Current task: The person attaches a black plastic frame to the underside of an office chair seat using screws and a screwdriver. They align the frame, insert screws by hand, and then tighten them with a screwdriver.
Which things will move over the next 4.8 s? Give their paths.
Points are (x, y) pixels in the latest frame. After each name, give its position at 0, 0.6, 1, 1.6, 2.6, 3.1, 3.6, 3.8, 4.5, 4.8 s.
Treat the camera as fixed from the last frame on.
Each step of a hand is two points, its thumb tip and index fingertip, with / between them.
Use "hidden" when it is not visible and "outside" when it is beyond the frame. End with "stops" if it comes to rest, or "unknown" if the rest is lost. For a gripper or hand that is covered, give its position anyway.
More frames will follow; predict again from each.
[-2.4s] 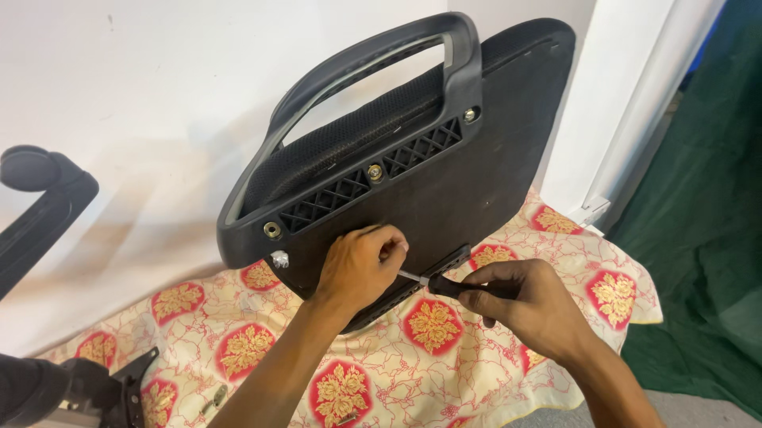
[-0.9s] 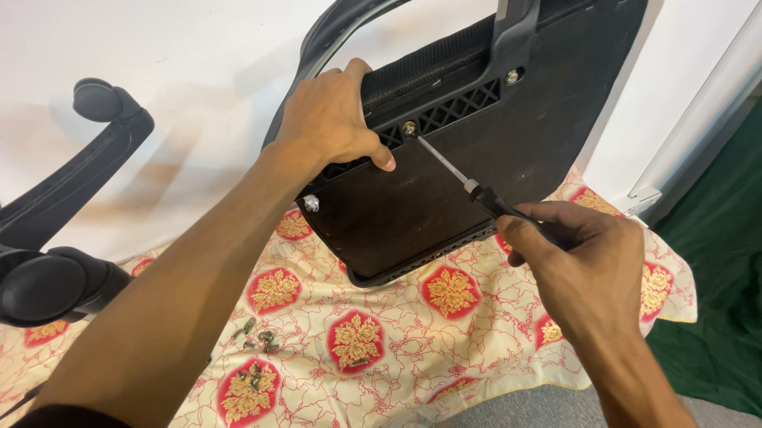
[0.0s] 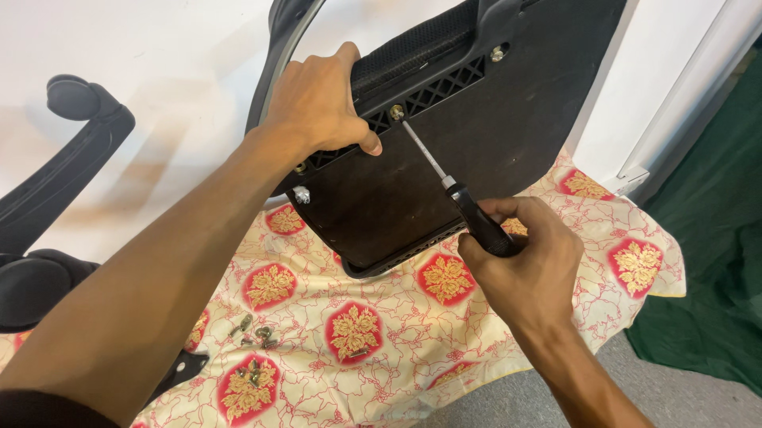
black-handled screwdriver: (463, 201) (464, 198) (458, 206) (463, 197) (452, 188) (448, 192) (447, 197) (460, 188) (458, 194) (436, 199)
right hand: (475, 236)/(486, 212) (481, 207)/(480, 211) (457, 228)/(463, 213) (477, 203)/(445, 206) (459, 206)/(448, 201) (449, 194)/(452, 224) (453, 218)/(457, 209) (462, 200)/(468, 204) (465, 215)/(470, 210) (452, 198)/(439, 213)

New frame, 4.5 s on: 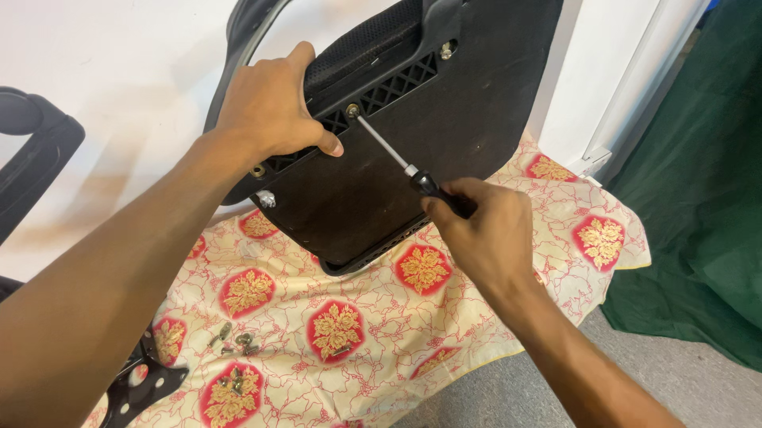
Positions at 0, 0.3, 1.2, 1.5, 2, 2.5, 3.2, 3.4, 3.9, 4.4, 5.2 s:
black-handled screwdriver: (425, 184) (404, 191) (408, 190) (414, 193) (424, 182) (412, 189) (412, 183) (415, 193) (498, 158) stops
left hand: (332, 155)/(306, 81) (331, 152)/(305, 81) (341, 156)/(316, 81) (337, 162)/(311, 94) (334, 159)/(306, 94) (336, 161)/(306, 96) (332, 163)/(300, 99) (336, 166)/(304, 101) (336, 167)/(298, 76) (404, 101)/outside (415, 107)/(379, 29)
right hand: (433, 204)/(438, 199) (419, 189)/(408, 205) (416, 180)/(404, 215) (421, 209)/(412, 212) (426, 188)/(436, 206) (408, 203)/(403, 209) (421, 165)/(407, 202) (431, 178)/(413, 211) (504, 174)/(483, 173) (511, 172)/(487, 172) (511, 169)/(487, 174)

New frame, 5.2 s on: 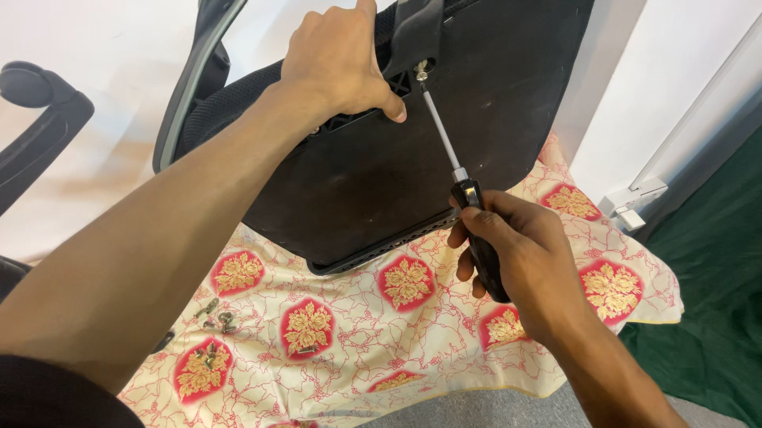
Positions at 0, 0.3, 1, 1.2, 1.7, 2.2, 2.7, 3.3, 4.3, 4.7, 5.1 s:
black-handled screwdriver: (468, 195) (465, 188) (458, 184) (457, 184) (473, 167) (452, 178) (444, 168) (442, 178) (435, 183) (448, 176) (432, 184)
left hand: (394, 116)/(362, 24) (398, 117)/(364, 30) (403, 111)/(368, 24) (402, 111)/(368, 25) (397, 113)/(364, 36) (395, 112)/(361, 25) (398, 115)/(357, 34) (399, 115)/(358, 33) (394, 116)/(362, 37) (393, 113)/(360, 38) (393, 114)/(356, 41)
right hand: (472, 209)/(451, 209) (466, 201)/(447, 202) (461, 197)/(441, 199) (459, 194)/(440, 199) (465, 215)/(492, 173) (471, 191)/(477, 171) (469, 178)/(453, 168) (440, 201)/(442, 191) (426, 203)/(425, 219) (451, 161)/(426, 182) (416, 193)/(417, 211)

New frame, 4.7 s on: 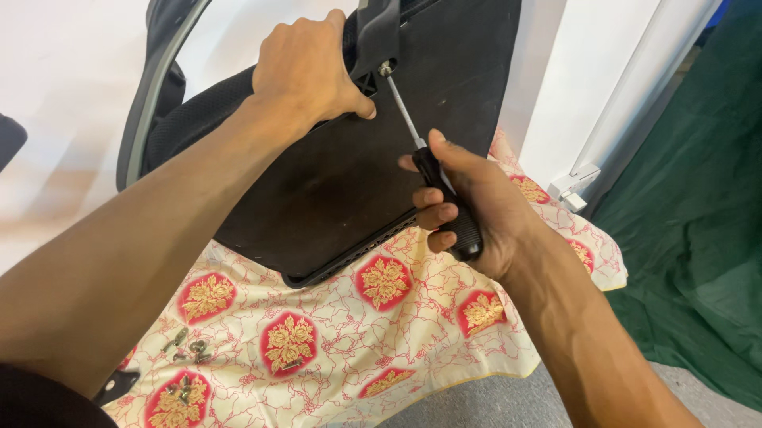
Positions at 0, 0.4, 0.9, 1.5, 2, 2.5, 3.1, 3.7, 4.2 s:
black-handled screwdriver: (429, 164) (412, 176) (426, 156) (429, 169) (425, 156) (443, 169) (425, 78) stops
black plastic armrest frame: (270, 97) (270, 101) (270, 107) (269, 104) (272, 105) (272, 105) (276, 112) stops
left hand: (366, 116)/(328, 49) (366, 117)/(325, 52) (367, 120)/(329, 55) (365, 119)/(326, 50) (366, 121)/(326, 57) (369, 125)/(322, 40) (361, 126)/(321, 41) (358, 121)/(321, 30) (367, 121)/(322, 17)
right hand: (430, 150)/(409, 173) (399, 186)/(402, 204) (444, 137)/(407, 162) (417, 175)/(416, 188) (442, 127)/(396, 145) (400, 177)/(414, 173) (374, 69)/(383, 67) (376, 65)/(382, 71) (380, 62)/(384, 70)

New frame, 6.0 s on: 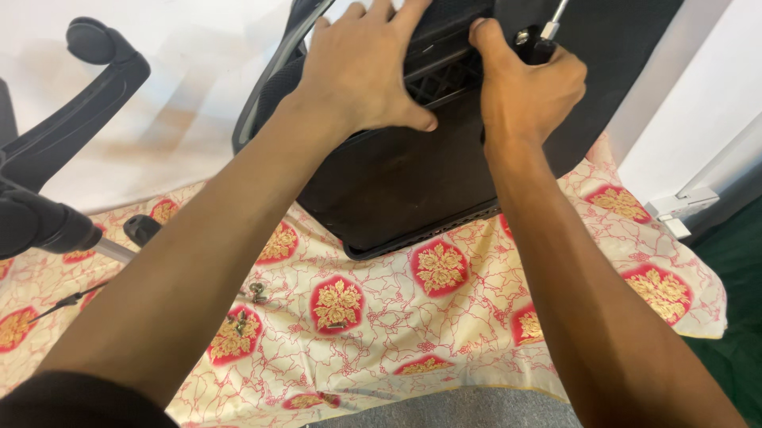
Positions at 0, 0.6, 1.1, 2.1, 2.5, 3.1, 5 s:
black-handled screwdriver: (542, 49) (556, 41) (543, 42) (566, 39) hidden hidden hidden
left hand: (420, 128)/outside (392, 148)/(375, 19) (206, 91)/(251, 107) (244, 89)/(264, 83) (242, 94)/(265, 89) (240, 94)/(261, 89) unknown
right hand: (489, 28)/(506, 70) (490, 28)/(511, 64) (485, 27)/(507, 56) (486, 38)/outside (520, 61)/(566, 23) (521, 43)/(554, 30) (518, 39)/(535, 30)

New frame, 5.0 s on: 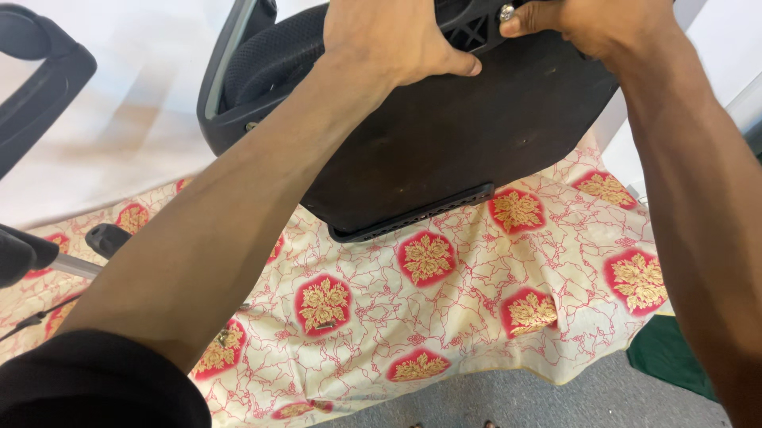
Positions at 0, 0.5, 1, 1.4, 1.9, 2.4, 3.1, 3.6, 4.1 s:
black-handled screwdriver: hidden (633, 30) (545, 144) (541, 152) (541, 139) (536, 126) (548, 109) (530, 118) (552, 118)
black plastic armrest frame: (363, 57) (361, 53) (359, 49) (357, 46) (361, 43) (359, 41) (365, 41) stops
brass screw: (506, 13) (506, 13) (506, 13) (506, 13) (506, 13) (506, 13) (506, 13) (486, 15) (494, 16)
right hand: (506, 25)/(524, 15) (582, 64)/(592, 23) (544, 153)/(527, 124) (551, 181)/(548, 144) (541, 187)/(542, 143) (536, 191)/(551, 140) (539, 169)/(562, 122) (527, 175)/(542, 130) (556, 156)/(589, 131)

